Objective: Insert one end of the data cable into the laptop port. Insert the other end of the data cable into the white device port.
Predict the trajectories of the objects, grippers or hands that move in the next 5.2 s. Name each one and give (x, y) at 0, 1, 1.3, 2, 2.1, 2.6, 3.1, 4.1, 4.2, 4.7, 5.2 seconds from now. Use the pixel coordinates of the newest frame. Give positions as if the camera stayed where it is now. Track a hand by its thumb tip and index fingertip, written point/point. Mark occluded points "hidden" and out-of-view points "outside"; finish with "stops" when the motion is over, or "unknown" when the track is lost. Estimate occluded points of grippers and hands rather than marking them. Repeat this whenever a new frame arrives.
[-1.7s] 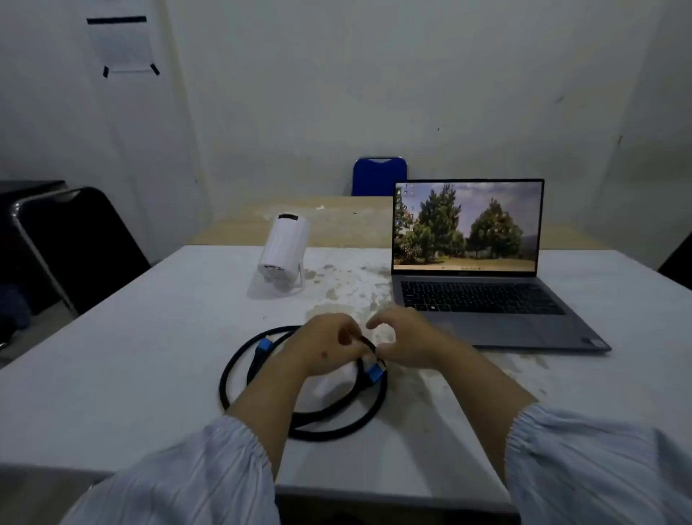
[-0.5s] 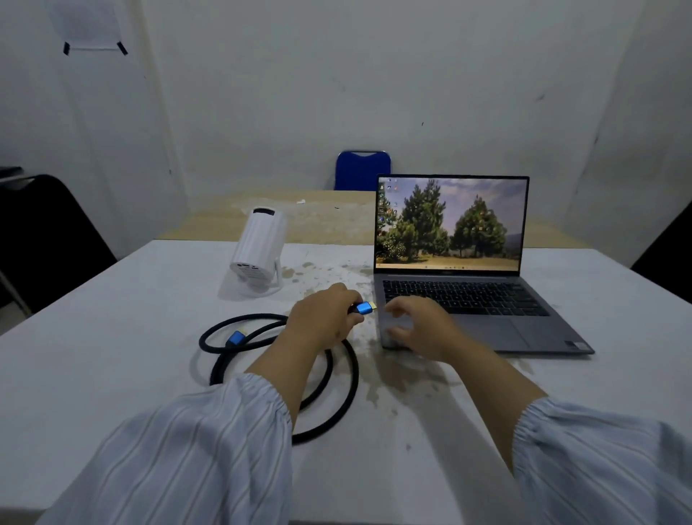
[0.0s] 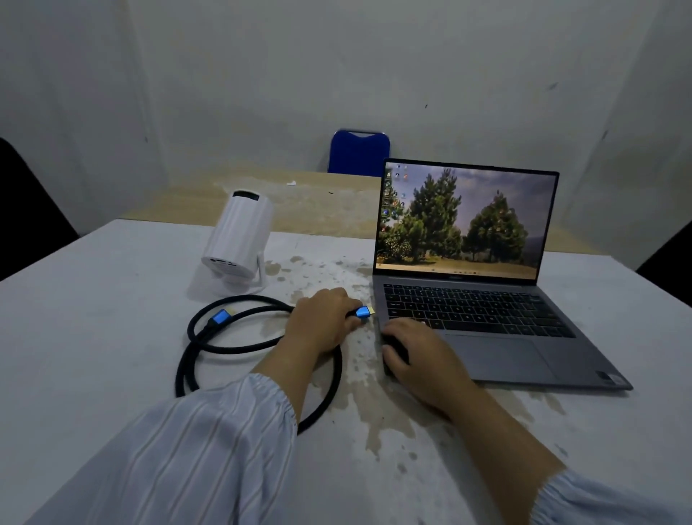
black cable with blue connectors: (265, 344) (260, 307) (262, 307) (263, 305) (265, 304) (272, 302) (276, 302) (274, 312) (274, 312) (274, 312) (264, 320)
left hand: (359, 312)/(356, 305) (359, 295)/(365, 286) (360, 295)/(365, 286) (361, 296)/(366, 285) (360, 296)/(367, 285) (359, 296)/(366, 285) (363, 295)/(369, 285) (369, 303)/(363, 291) (360, 309)/(359, 294) (272, 328)/(280, 299) (195, 347)/(191, 348)
right hand: (383, 341)/(379, 331) (381, 342)/(374, 322) (381, 342)/(376, 325) (382, 346)/(377, 334) (382, 344)/(377, 332) (379, 341)/(379, 310) (378, 341)/(379, 311) (379, 342)/(381, 314) (378, 341)/(379, 320) (303, 349)/(302, 344) (241, 368)/(245, 351)

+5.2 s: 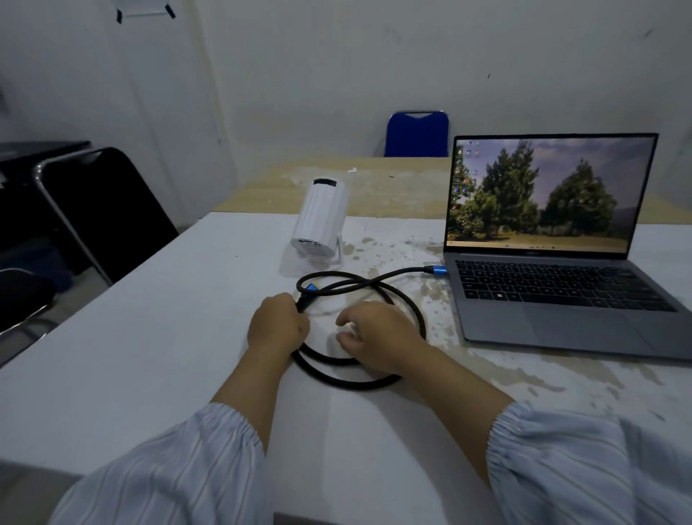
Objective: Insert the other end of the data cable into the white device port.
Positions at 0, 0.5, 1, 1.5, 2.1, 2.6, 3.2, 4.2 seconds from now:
black cable with blue connectors: (362, 285) (342, 305) (322, 434) (366, 365) (345, 315) (345, 301) stops
white cylindrical projector: (320, 220) (320, 220) (320, 220) (320, 220) (320, 220) (324, 213) (306, 218) (306, 234)
left hand: (294, 314)/(290, 315) (301, 311)/(293, 324) (325, 277)/(348, 296) (305, 284)/(319, 297) (306, 231)/(300, 218) (316, 217)/(296, 215) (314, 217)/(290, 226) (307, 208)/(301, 240)
right hand: (336, 329)/(336, 317) (302, 333)/(303, 311) (327, 270)/(313, 277) (349, 271)/(345, 280) (334, 265)/(334, 257) (327, 257)/(328, 250) (326, 258)/(325, 254) (318, 253)/(317, 252)

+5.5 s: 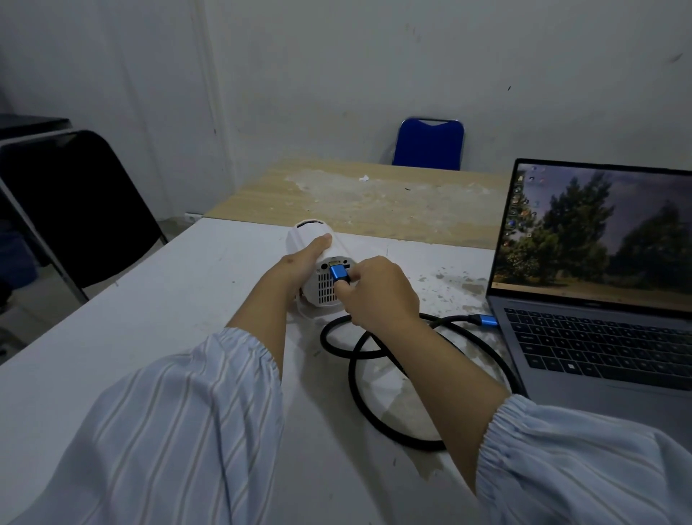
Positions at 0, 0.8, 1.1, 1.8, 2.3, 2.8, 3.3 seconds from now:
black cable with blue connectors: (373, 354) (366, 354) (358, 355) (370, 364) (363, 378) stops
white cylindrical projector: (322, 265) (321, 259) (319, 257) (322, 257) (326, 252) (328, 249) (348, 237)
left hand: (328, 233)/(323, 268) (329, 238)/(302, 257) (330, 240)/(302, 257) (330, 239)/(304, 255) (332, 244)/(313, 238) (335, 249)/(316, 230) (343, 248)/(340, 228)
right hand: (341, 279)/(344, 281) (339, 282)/(345, 289) (338, 280)/(345, 285) (332, 265)/(355, 268) (331, 260)/(343, 240) (329, 265)/(345, 238) (333, 258)/(365, 233)

